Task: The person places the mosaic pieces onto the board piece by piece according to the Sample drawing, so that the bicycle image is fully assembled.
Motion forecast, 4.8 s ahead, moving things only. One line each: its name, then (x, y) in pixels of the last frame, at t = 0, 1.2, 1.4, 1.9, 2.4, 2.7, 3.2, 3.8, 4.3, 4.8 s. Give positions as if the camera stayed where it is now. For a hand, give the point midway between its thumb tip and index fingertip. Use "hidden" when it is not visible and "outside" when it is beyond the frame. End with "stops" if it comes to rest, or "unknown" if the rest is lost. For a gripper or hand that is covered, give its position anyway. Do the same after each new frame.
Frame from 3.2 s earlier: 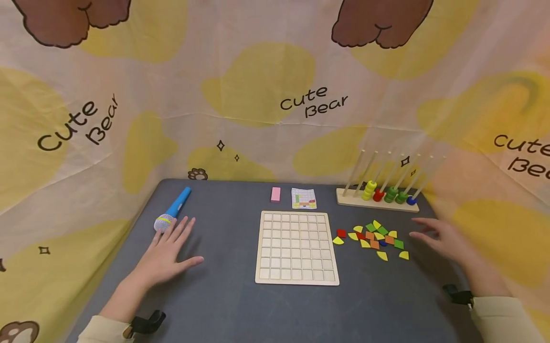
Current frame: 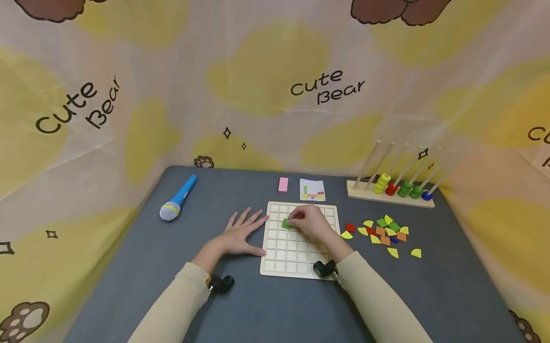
green square mosaic tile: (382, 223) (382, 223) (382, 223) (382, 223) (382, 223) (382, 223) (380, 223) (366, 215) (336, 216) (310, 222)
right hand: (284, 223) (302, 212) (318, 211) (354, 213) (375, 221) (380, 224) (379, 225) (364, 214) (335, 216) (309, 222)

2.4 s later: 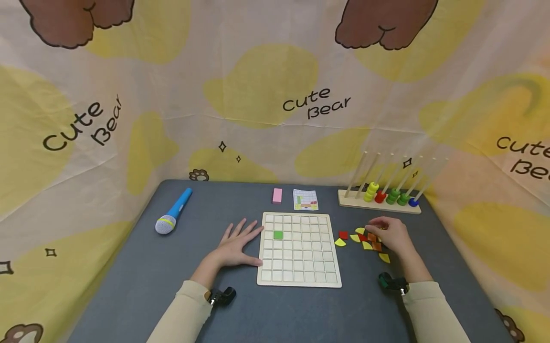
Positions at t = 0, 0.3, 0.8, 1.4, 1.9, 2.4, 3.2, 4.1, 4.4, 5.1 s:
green square mosaic tile: (372, 229) (372, 229) (370, 227) (357, 220) (329, 222) (305, 228) (282, 242) (278, 245) stops
right hand: (365, 226) (371, 228) (370, 230) (354, 219) (327, 222) (303, 228) (279, 238) (274, 243) (278, 240) (312, 231)

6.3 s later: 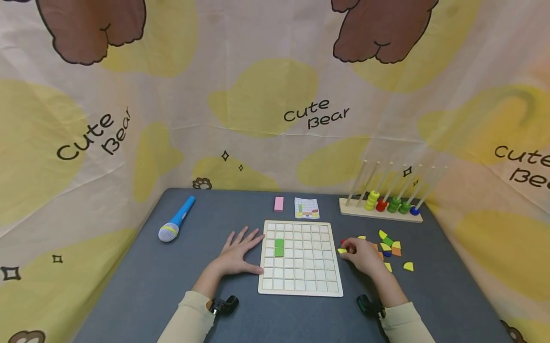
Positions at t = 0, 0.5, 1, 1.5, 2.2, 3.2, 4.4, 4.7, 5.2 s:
yellow quarter-circle mosaic tile: (342, 251) (344, 241) (326, 237) (306, 238) (291, 241) stops
right hand: (339, 253) (335, 243) (321, 237) (301, 240) (289, 239) (284, 244) (317, 232) (328, 232) (348, 233)

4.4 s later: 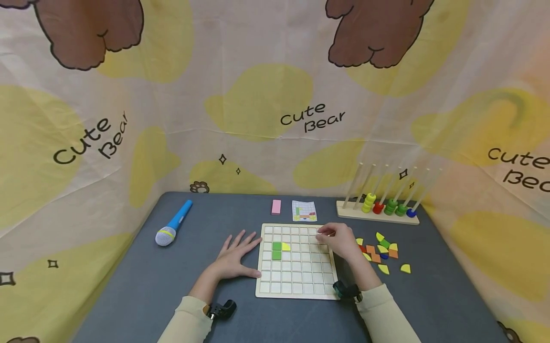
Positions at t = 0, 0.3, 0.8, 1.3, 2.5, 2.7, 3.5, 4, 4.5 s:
green square mosaic tile: (385, 244) (385, 244) hidden hidden (384, 244) (383, 239) (354, 226) (327, 229) (307, 237)
right hand: (315, 235) (325, 235) (345, 235) (368, 235) (384, 245) (381, 241) (352, 228) (326, 230) (305, 239)

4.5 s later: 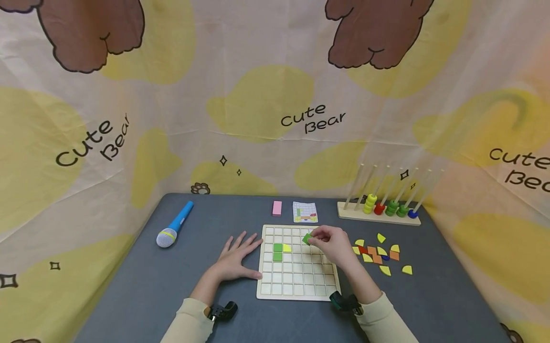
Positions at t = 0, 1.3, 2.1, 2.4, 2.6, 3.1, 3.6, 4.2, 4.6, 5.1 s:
green square mosaic tile: (308, 238) (279, 262) (277, 266) stops
right hand: (306, 240) (278, 262) (274, 266) (275, 266) (275, 266) (287, 259) (306, 249) (330, 252) (344, 250) (356, 249)

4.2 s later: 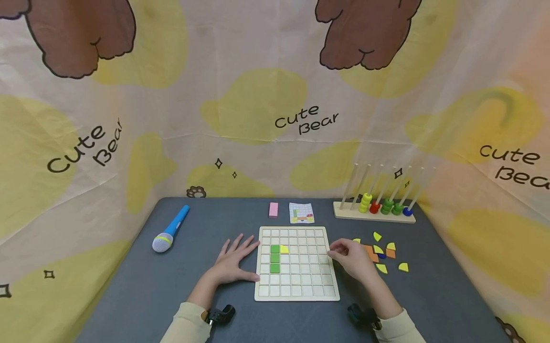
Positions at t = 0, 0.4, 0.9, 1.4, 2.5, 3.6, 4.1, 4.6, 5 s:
yellow quarter-circle mosaic tile: (351, 249) (351, 249) (351, 249) (351, 249) (351, 244) (316, 248) (298, 255) (277, 266) (267, 276)
right hand: (326, 252) (341, 249) (353, 249) (353, 249) (348, 247) (311, 249) (293, 256) (275, 267) (265, 275)

